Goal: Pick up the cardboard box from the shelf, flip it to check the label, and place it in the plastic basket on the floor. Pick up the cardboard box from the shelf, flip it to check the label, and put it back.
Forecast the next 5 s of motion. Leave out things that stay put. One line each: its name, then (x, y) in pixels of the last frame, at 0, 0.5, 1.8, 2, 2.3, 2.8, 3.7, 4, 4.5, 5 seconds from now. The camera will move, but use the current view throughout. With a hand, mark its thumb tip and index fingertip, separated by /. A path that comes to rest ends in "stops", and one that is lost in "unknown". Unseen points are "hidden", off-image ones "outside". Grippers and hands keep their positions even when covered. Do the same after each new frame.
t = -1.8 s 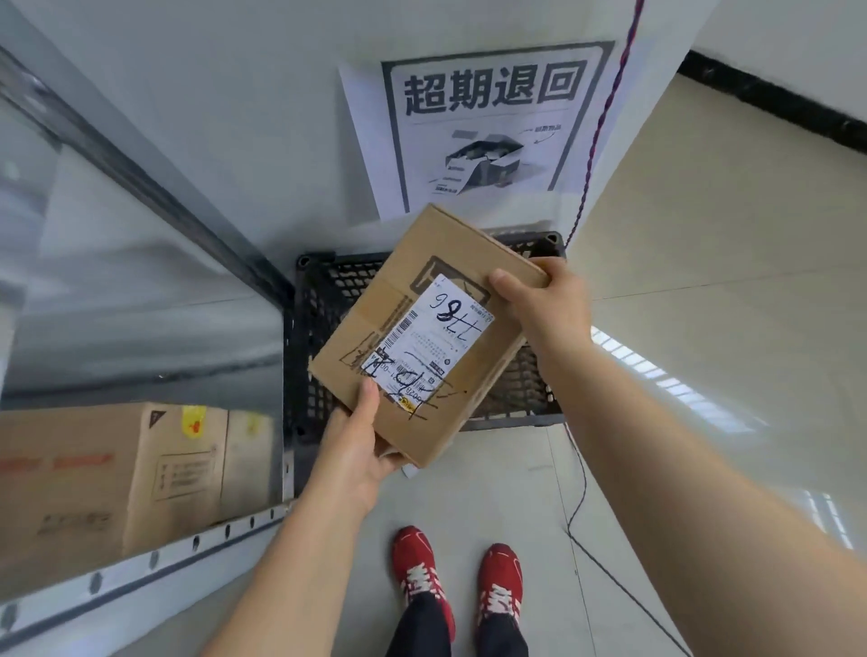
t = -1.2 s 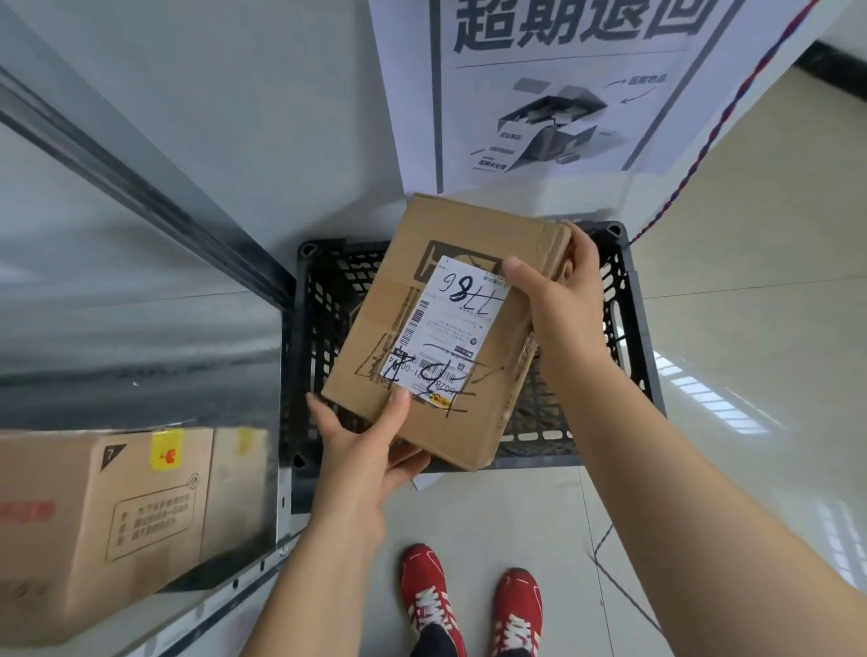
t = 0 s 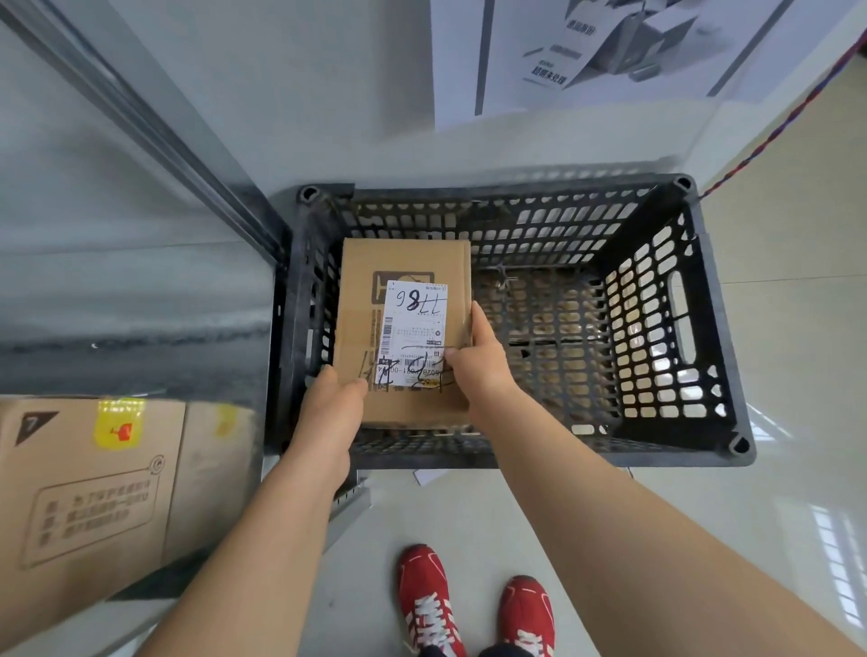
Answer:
left hand: (363, 380)/(345, 362) (344, 382)/(336, 356) unknown
right hand: (447, 358)/(468, 303) (447, 363)/(468, 324) unknown

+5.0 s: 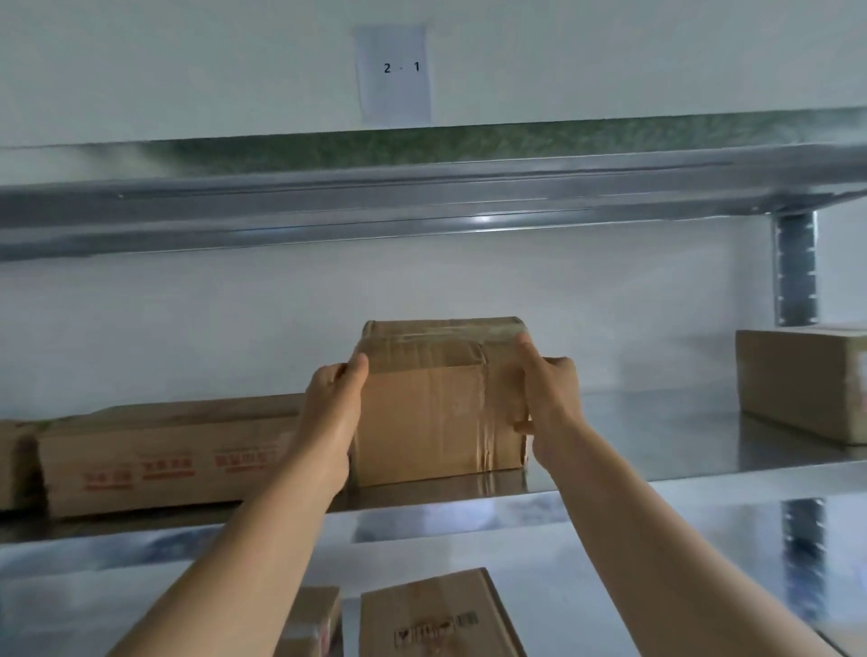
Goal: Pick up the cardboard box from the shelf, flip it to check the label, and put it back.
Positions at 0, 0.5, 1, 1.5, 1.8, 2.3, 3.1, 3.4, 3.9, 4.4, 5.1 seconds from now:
creased cardboard box with clear tape: (440, 402) (482, 360) (495, 343) (485, 321) (475, 332) (456, 351) (467, 360) (490, 355) (493, 350) (474, 339) (461, 346)
left hand: (359, 352)/(359, 375) (365, 387)/(380, 383) (391, 367)/(389, 361) (351, 356)/(378, 353) (366, 374)/(387, 370) (369, 385)/(379, 381) (372, 382)/(375, 370) (370, 387)/(392, 385) (387, 394)/(388, 391) (367, 378)/(365, 382) (356, 374)/(373, 371)
right hand: (516, 328)/(516, 367) (558, 355)/(559, 346) (584, 354)/(581, 349) (598, 355)/(584, 352) (591, 364)/(580, 356) (553, 348)/(536, 342) (516, 381)/(519, 359) (559, 372)/(546, 362) (587, 379)/(565, 382) (594, 380)/(570, 380) (593, 383)/(569, 391)

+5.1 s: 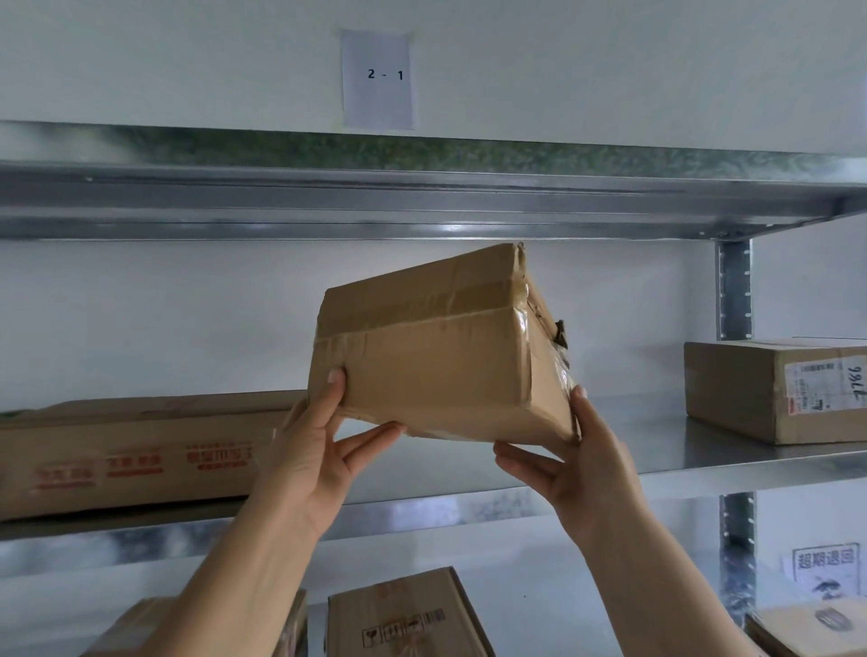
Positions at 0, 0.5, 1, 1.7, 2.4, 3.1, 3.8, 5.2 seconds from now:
creased cardboard box with clear tape: (440, 347) (411, 326) (430, 338) (462, 382) (455, 367) (432, 354) (437, 354) (442, 369)
left hand: (342, 370)/(355, 368) (325, 353)/(326, 356) (280, 339)/(320, 352) (341, 392)/(341, 335) (328, 369)/(347, 382) (345, 378)/(354, 382) (379, 371)/(376, 371) (346, 352)/(336, 354)
right hand: (563, 383)/(542, 391) (544, 368)/(524, 327) (505, 388)/(532, 327) (544, 374)/(539, 380) (561, 370)/(546, 385) (527, 385)/(553, 361) (472, 375)/(475, 351) (530, 418)/(497, 400)

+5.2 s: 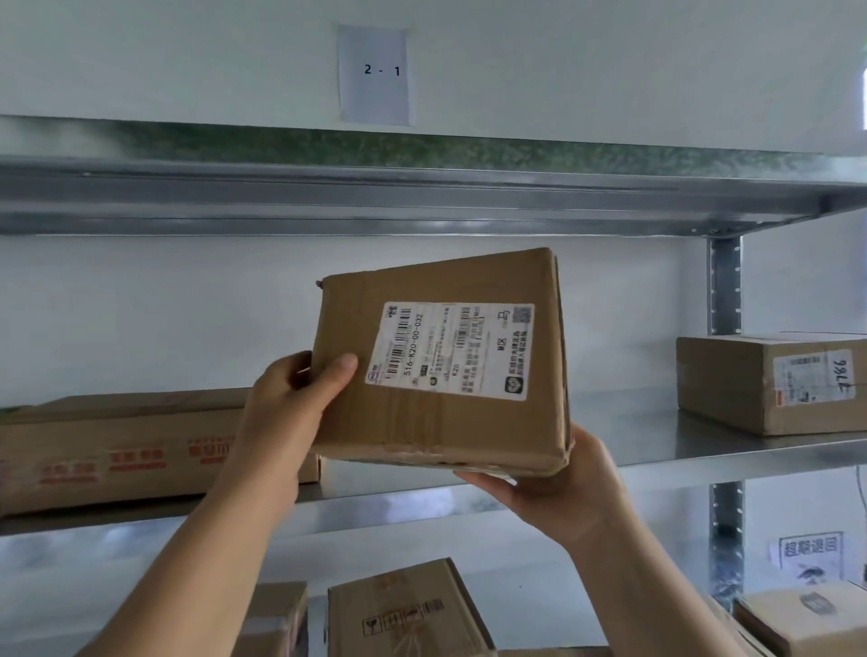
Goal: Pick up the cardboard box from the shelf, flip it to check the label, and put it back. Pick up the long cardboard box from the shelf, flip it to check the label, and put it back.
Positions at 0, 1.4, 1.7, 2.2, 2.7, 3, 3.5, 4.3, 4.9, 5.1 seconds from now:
creased cardboard box with clear tape: (442, 363) (458, 396) (460, 397) (414, 400) stops
long cardboard box with red print: (142, 451) (142, 451) (142, 451) (142, 451) (160, 444) (152, 428) (60, 433) (30, 396) outside outside
left hand: (349, 346)/(338, 349) (402, 417)/(376, 392) (360, 409)/(339, 380) (68, 412)/(54, 387) (18, 440)/(21, 434) outside/(3, 416) outside outside outside outside
right hand: (528, 411)/(496, 393) (514, 422)/(530, 387) (492, 418)/(520, 382) (300, 447)/(321, 410) (283, 445)/(299, 428) (289, 429)/(293, 393) (250, 424)/(297, 373) (187, 393)/(243, 352) outside outside

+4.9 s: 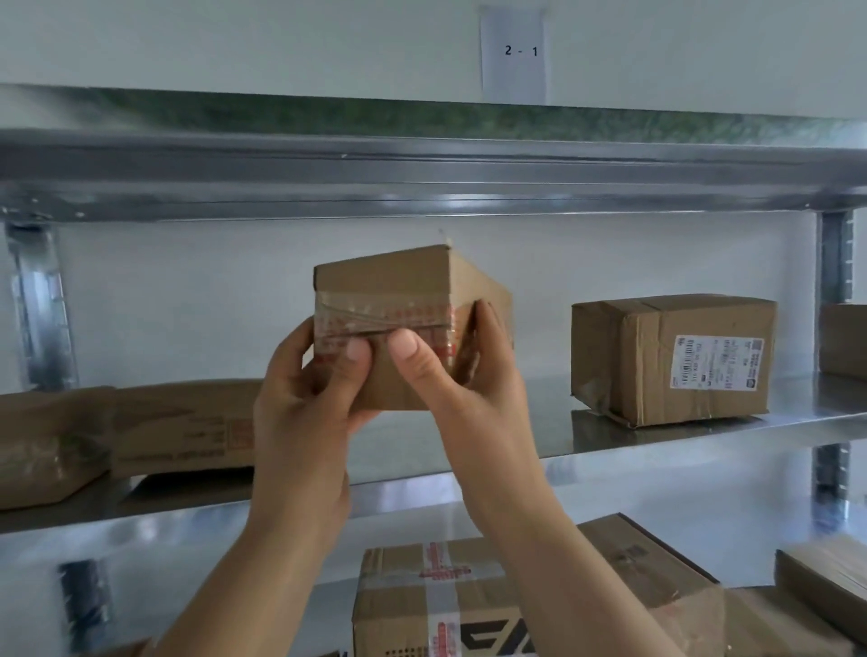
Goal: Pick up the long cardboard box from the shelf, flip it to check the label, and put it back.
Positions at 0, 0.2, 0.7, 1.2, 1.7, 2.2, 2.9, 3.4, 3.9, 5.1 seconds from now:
long cardboard box with red print: (413, 326) (419, 329) (465, 311) (444, 318) (453, 324) (451, 332) (437, 349) (451, 385) (462, 398) (468, 404)
left hand: (358, 340)/(344, 307) (350, 342)/(362, 305) (330, 346)/(345, 325) (293, 376)/(292, 368) (286, 355)/(292, 366) (292, 362)/(304, 363) (296, 348)/(296, 346) (321, 393)/(313, 379) (343, 428)/(319, 391) (80, 441)/(40, 401)
right hand: (388, 331)/(427, 300) (425, 320)/(447, 300) (545, 309)/(514, 306) (568, 312)/(536, 303) (603, 324)/(566, 307) (603, 340)/(550, 323) (614, 349)/(590, 353) (592, 407)/(583, 356) (556, 379)/(571, 354) (283, 437)/(300, 397)

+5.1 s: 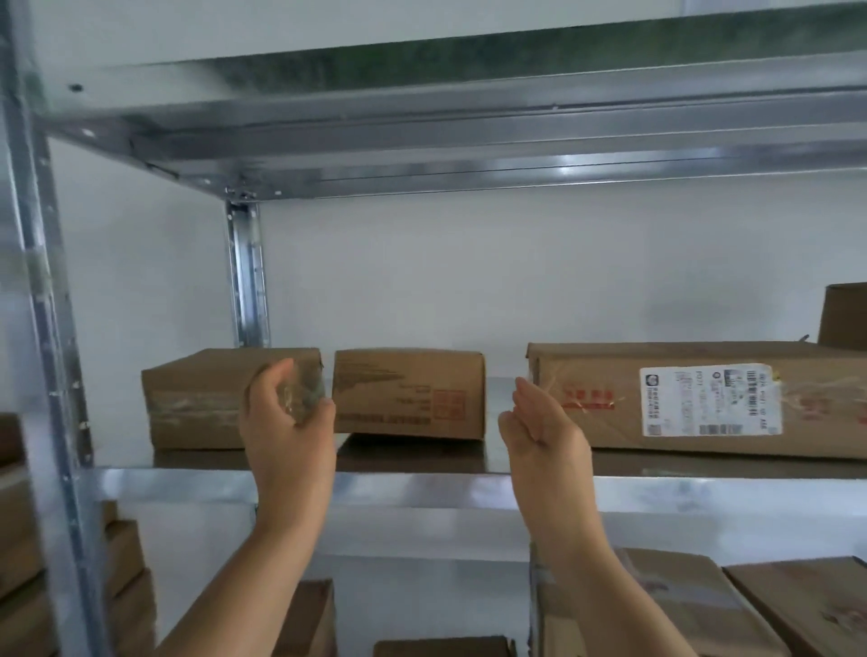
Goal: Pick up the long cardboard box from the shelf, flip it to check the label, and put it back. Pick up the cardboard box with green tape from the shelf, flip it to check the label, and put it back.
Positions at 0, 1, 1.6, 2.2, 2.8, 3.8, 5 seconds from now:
small cardboard box with green tape: (409, 394) (409, 396) (398, 383) (392, 368) (367, 356) (330, 367) (354, 344)
left hand: (324, 394)/(294, 353) (344, 396)/(341, 381) (304, 381)/(323, 384) (304, 386)/(319, 380) (261, 358)/(327, 360) (299, 382)/(309, 352) (236, 357)/(289, 362)
right hand: (508, 413)/(516, 372) (464, 434)/(483, 396) (467, 391)/(480, 377) (460, 388)/(470, 361) (450, 388)/(455, 362) (304, 371)/(362, 343) (431, 368)/(410, 340)

